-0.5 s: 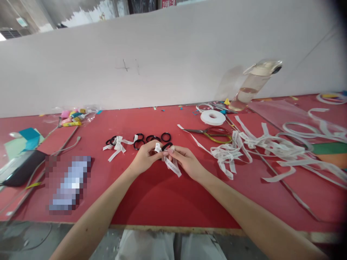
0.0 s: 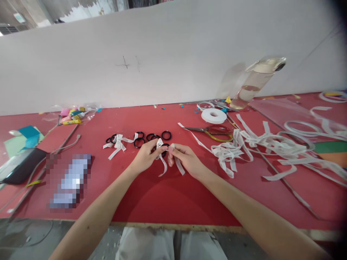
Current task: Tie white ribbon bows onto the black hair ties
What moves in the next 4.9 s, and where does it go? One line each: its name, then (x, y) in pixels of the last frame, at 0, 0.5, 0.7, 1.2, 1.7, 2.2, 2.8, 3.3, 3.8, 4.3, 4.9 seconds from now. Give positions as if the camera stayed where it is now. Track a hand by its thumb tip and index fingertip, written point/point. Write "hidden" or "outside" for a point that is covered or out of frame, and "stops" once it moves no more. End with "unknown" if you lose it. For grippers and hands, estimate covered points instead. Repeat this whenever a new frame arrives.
white ribbon bow: (162, 147) (160, 144) (158, 144) (165, 148) (161, 146) (164, 147) (163, 143) (165, 144) (166, 144) (170, 147) (168, 149)
left hand: (168, 145)/(159, 152) (163, 141)/(157, 149) (163, 142)/(159, 152) (164, 149)/(158, 152) (164, 146)/(162, 154) (164, 147)/(161, 153) (162, 143)/(159, 152) (163, 147)/(161, 150) (164, 145)/(165, 149) (167, 149)/(174, 142) (168, 146)/(165, 148)
right hand: (169, 146)/(173, 159) (169, 148)/(173, 161) (169, 147)/(174, 160) (166, 149)/(170, 157) (169, 151)/(174, 163) (165, 151)/(168, 158) (169, 151)/(170, 163) (168, 148)/(169, 159) (169, 150)/(169, 159) (172, 144)/(171, 146) (169, 147)/(166, 143)

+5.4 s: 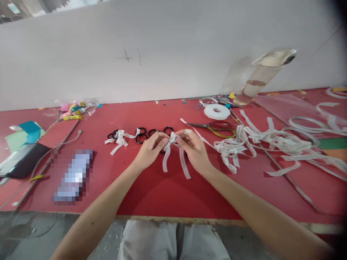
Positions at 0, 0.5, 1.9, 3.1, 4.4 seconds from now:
right hand: (176, 137)/(176, 136) (177, 139)/(180, 137) (175, 141)/(175, 141) (171, 142)/(172, 145) (177, 138)/(177, 142)

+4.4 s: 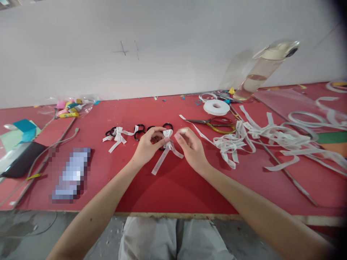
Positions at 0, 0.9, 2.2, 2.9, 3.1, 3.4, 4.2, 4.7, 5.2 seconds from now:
white ribbon bow: (168, 140) (172, 138) (171, 135) (168, 141) (168, 142) (168, 142) (163, 132) stops
left hand: (168, 138)/(165, 132) (172, 140)/(168, 133) (170, 133)/(170, 134) (165, 131)/(165, 137) (167, 130)/(166, 137) (166, 129)/(166, 137) (163, 130)/(163, 125) (162, 130)/(163, 124) (165, 131)/(166, 126)
right hand: (176, 134)/(176, 139) (176, 133)/(175, 138) (173, 131)/(171, 135) (169, 131)/(169, 134) (170, 131)/(170, 135) (172, 131)/(171, 135) (167, 132)/(167, 133) (161, 140)/(168, 151) (169, 131)/(170, 136)

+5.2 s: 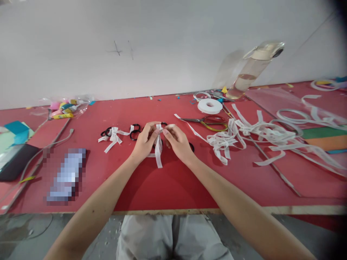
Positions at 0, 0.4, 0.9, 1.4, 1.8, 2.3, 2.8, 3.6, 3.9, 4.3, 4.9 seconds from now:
right hand: (163, 130)/(165, 135) (165, 132)/(167, 135) (164, 131)/(165, 133) (168, 130)/(169, 131) (167, 131)/(169, 131) (167, 129)/(167, 128) (161, 135)/(161, 135) (161, 137)/(159, 138) (160, 138)/(162, 140) (159, 138)/(163, 140) (161, 134)/(163, 136)

